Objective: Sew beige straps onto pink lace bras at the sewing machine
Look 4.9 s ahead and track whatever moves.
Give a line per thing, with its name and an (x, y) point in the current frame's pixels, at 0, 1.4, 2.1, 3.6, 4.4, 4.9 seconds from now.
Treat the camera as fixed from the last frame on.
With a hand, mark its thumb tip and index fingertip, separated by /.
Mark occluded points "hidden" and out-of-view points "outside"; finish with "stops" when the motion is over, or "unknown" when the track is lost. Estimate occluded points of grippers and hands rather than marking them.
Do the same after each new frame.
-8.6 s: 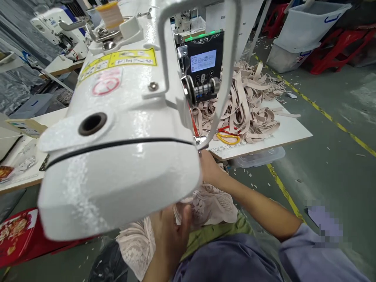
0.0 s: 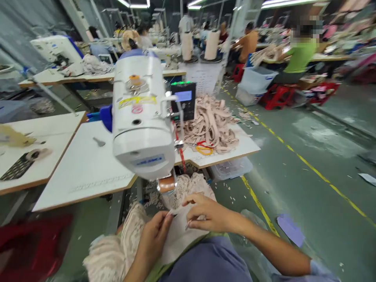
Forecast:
pink lace bra: (181, 227) (182, 222) (180, 220) (180, 221) (180, 203) (175, 204)
left hand: (172, 213)/(175, 208) (170, 209)/(173, 218) (172, 216)/(177, 215) (173, 205)/(172, 213) (159, 194)/(167, 188) (156, 196)/(169, 188)
right hand: (189, 221)/(191, 223) (175, 218)/(170, 223) (178, 208)/(185, 218) (176, 202)/(177, 207) (175, 184)/(171, 185) (178, 186)/(172, 184)

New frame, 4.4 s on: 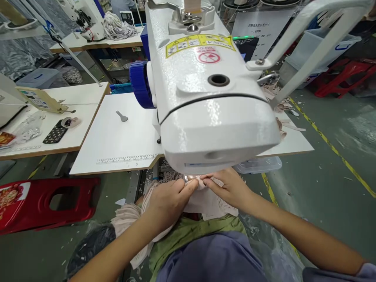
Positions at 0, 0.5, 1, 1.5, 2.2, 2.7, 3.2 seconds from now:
pink lace bra: (209, 202) (204, 202) (207, 204) (215, 197) (221, 201) (217, 199) (212, 197)
left hand: (184, 187)/(193, 180) (182, 189)/(196, 182) (188, 191)/(198, 183) (190, 185)/(193, 188) (188, 188)/(196, 175) (185, 188)/(193, 178) (190, 189)/(191, 191)
right hand: (204, 178)/(198, 178) (208, 182)/(200, 179) (208, 185)/(204, 173) (204, 167)/(196, 170) (204, 167)/(192, 161) (203, 167)/(193, 160) (212, 183)/(211, 189)

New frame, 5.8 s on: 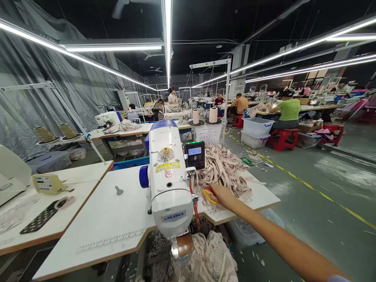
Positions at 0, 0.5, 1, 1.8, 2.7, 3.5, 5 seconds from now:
pink lace bra: hidden hidden outside outside outside outside (205, 270)
beige strap: hidden hidden outside outside outside (202, 276) hidden
red and yellow scissors: (209, 196) (219, 170) (217, 201) outside outside hidden hidden
right hand: (211, 193)/(210, 191) (214, 166)/(215, 162) unknown

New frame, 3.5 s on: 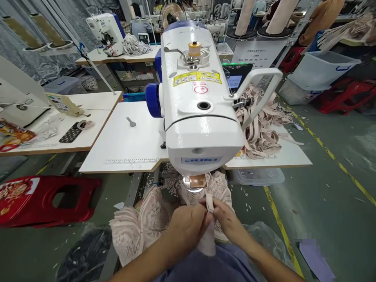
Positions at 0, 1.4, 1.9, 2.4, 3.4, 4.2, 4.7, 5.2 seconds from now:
pink lace bra: (210, 223) (214, 201) (210, 200) (210, 195) (212, 194) (199, 211) (198, 216) (198, 223)
beige strap: hidden hidden hidden hidden hidden hidden (257, 130) (246, 138)
left hand: (207, 213)/(203, 221) (191, 186)/(191, 183) (187, 188)/(187, 186) (188, 188)/(188, 182) (188, 187)/(190, 184) (156, 199)/(156, 200) unknown

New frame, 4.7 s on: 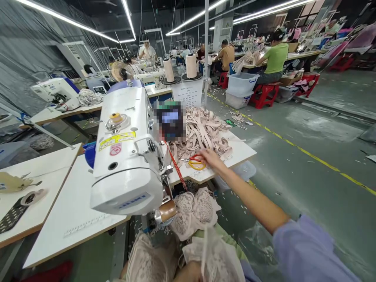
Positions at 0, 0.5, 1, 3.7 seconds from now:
pink lace bra: (186, 250) (182, 259) (177, 272) (179, 235)
beige strap: (205, 146) (200, 154) (187, 227) hidden
right hand: (192, 153)/(192, 155) (194, 156)/(196, 160) (188, 228)/(189, 236) unknown

